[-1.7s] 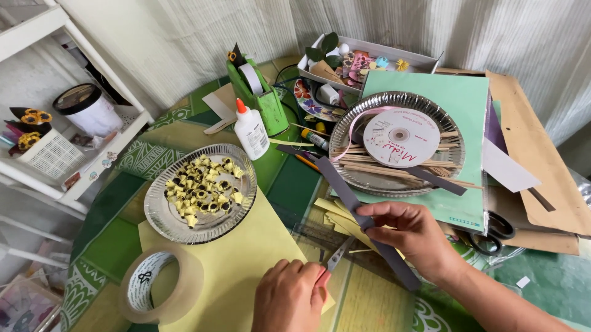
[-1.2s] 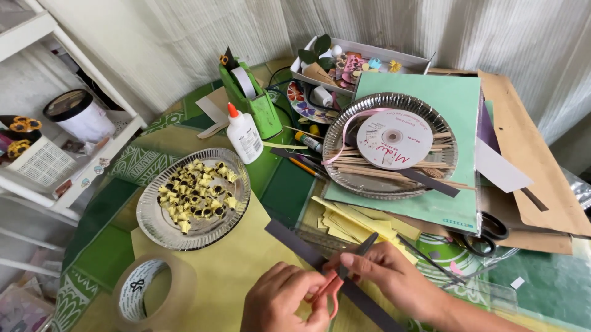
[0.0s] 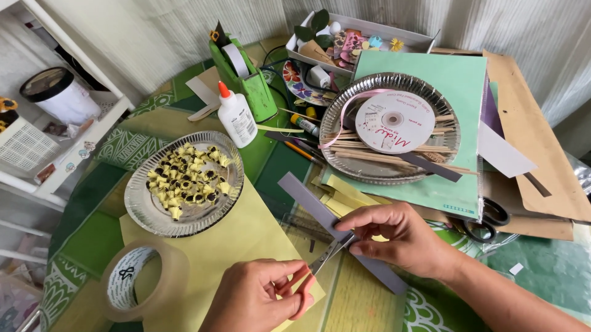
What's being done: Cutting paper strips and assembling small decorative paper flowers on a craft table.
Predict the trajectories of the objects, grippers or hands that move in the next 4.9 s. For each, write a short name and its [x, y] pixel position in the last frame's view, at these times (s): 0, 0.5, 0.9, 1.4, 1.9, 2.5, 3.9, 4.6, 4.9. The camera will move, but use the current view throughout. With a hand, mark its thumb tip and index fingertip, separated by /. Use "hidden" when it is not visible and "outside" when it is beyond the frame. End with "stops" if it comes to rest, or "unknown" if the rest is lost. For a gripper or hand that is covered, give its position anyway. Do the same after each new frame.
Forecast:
orange-handled scissors: [314, 267] [315, 269] [310, 272] [301, 252] [337, 273] [344, 282] [319, 307] stops
dark gray paper strip: [340, 231] [341, 232] [367, 232] stops
dark gray paper strip: [429, 167] [429, 167] [429, 167] [428, 163] [427, 159] [440, 158] [287, 247] [348, 252] [337, 291]
left hand: [298, 297]/[308, 283] [307, 288]/[304, 300] [300, 294]/[308, 279] [301, 269]/[276, 268] [329, 288]/[309, 295] [338, 286]/[322, 298] [296, 265]/[298, 238] [345, 293]/[338, 278] [321, 271]/[322, 239]
right hand: [351, 250]/[337, 228] [351, 251]/[338, 228] [373, 256]/[353, 226] [398, 184]/[393, 165] [446, 159]/[433, 150] [500, 141]/[485, 118] outside/[324, 321] [354, 242]/[360, 206] [333, 278]/[330, 224]

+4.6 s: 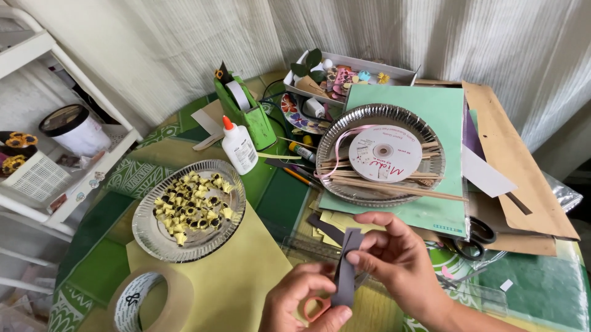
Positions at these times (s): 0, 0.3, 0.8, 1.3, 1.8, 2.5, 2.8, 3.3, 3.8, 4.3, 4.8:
orange-handled scissors: [319, 304] [319, 304] [319, 304] [319, 304] [319, 304] [319, 304] [319, 304] [319, 304] [340, 296] [325, 288] [339, 274]
dark gray paper strip: [346, 267] [338, 305] [342, 312] [343, 307] [310, 284] [308, 283] [295, 274] [315, 265] [355, 243] [333, 265] [317, 261]
left hand: [346, 307]/[338, 293] [321, 286]/[322, 256] [320, 282]/[323, 271] [313, 279]/[319, 267] [282, 265]/[284, 254] [280, 263]/[280, 251] [263, 259]/[261, 246] [270, 273]/[270, 250] [320, 319]/[318, 310] [297, 311]/[299, 302] [314, 299]/[313, 300]
right hand: [352, 259]/[356, 224] [334, 294]/[329, 242] [333, 295]/[328, 245] [330, 297]/[324, 245] [325, 307]/[309, 262] [328, 315]/[306, 279] [328, 307]/[315, 288] [342, 264]/[332, 272] [357, 255]/[346, 231] [357, 292]/[323, 245] [357, 242]/[314, 253]

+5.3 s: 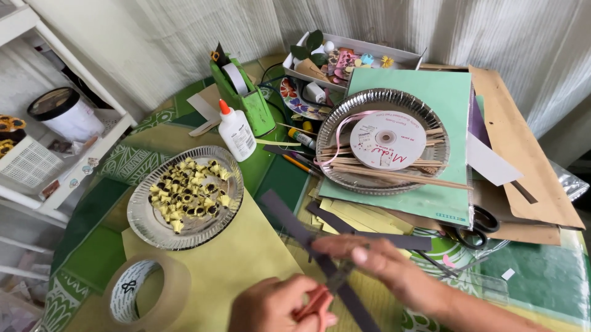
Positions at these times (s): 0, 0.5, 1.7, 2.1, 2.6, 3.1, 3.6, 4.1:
orange-handled scissors: [331, 288] [308, 285] [303, 281] [306, 278] [311, 274] [312, 280] [318, 286] [329, 298]
dark gray paper strip: [319, 255] [344, 239] [406, 256] [376, 243] stops
white ribbon spool: [388, 140] [388, 140] [388, 140] [388, 140] [380, 139] [379, 139] [379, 100] [375, 121]
left hand: [329, 311]/[319, 298] [302, 316]/[304, 281] [296, 305]/[302, 288] [301, 304]/[297, 278] [307, 292]/[306, 275] [316, 304]/[310, 278] [317, 298]/[310, 292] [326, 314]/[309, 304]
right hand: [356, 247]/[319, 247] [354, 253]/[342, 234] [393, 252]/[384, 247] [394, 203]/[382, 183] [380, 178]/[368, 132] [387, 178]/[369, 139] [388, 122]/[370, 101] [406, 131]/[349, 146]

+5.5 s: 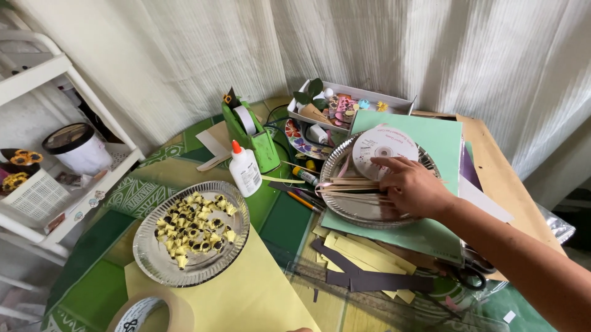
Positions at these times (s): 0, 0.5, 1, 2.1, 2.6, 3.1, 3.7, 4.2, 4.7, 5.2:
green wire stem: hidden hidden hidden [246, 286] outside [219, 325] [269, 276] [306, 289] [349, 304] [345, 297]
small yellow paper flower: hidden hidden hidden hidden hidden hidden [297, 253] [362, 264] [352, 279] [350, 277]
right hand: [394, 188]/[382, 192] [379, 190]/[377, 185] [379, 188]/[375, 190] [324, 299]/[314, 306] [244, 241]/[233, 224] [230, 238]/[228, 240] [298, 262]/[295, 249] [365, 270]/[365, 261] [360, 282]/[353, 271] [360, 283]/[349, 268]

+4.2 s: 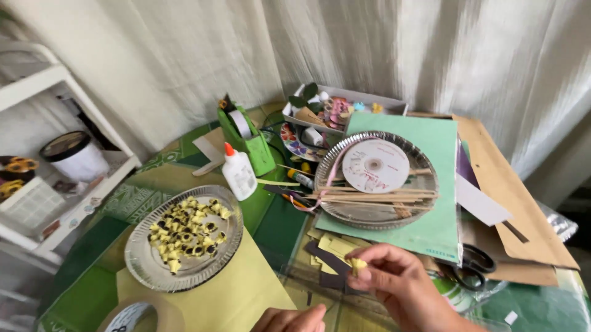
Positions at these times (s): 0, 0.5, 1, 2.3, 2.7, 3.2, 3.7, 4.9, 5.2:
green wire stem: [298, 293] [341, 307] [338, 301] [337, 304] [335, 302] outside outside [347, 331] [326, 331]
small yellow paper flower: [356, 267] [347, 283] [345, 281] [346, 284] [341, 281] [347, 277] [344, 280] [356, 263] [370, 245]
left hand: [316, 322]/[321, 305] [332, 318]/[338, 297] [333, 316]/[340, 297] [335, 316]/[343, 312] [332, 305]/[340, 309] [349, 323]/[348, 323] [344, 322]/[348, 322] outside/[349, 324] outside
right hand: [360, 273]/[360, 263] [356, 286]/[348, 275] [356, 287]/[345, 272] [353, 296]/[345, 277] [353, 292]/[334, 272] [355, 292]/[348, 286] [350, 295]/[352, 302] [361, 277]/[357, 277] [375, 254]/[356, 253]

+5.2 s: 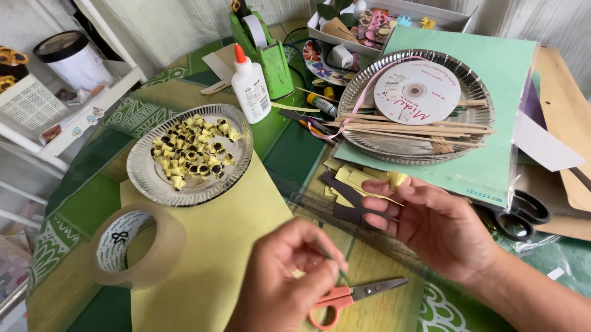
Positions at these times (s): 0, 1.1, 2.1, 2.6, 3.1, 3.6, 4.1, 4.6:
green wire stem: [334, 263] [339, 231] [263, 230] [293, 290] [296, 289] [305, 291] [309, 289] [317, 279]
small yellow paper flower: [396, 180] [386, 206] [366, 257] [367, 245] [366, 245] [366, 244] [367, 245] [372, 208]
left hand: [338, 266]/[335, 265] [345, 248]/[325, 223] [270, 229]/[274, 222] [307, 283]/[289, 276] [313, 275]/[297, 273] [319, 284]/[307, 281] [322, 284]/[307, 282] [310, 295]/[294, 282]
right hand: [401, 191]/[378, 188] [391, 221]/[386, 209] [376, 256]/[357, 246] [377, 244]/[361, 237] [376, 245]/[363, 237] [375, 246]/[363, 237] [375, 245]/[364, 237] [374, 224]/[373, 218]

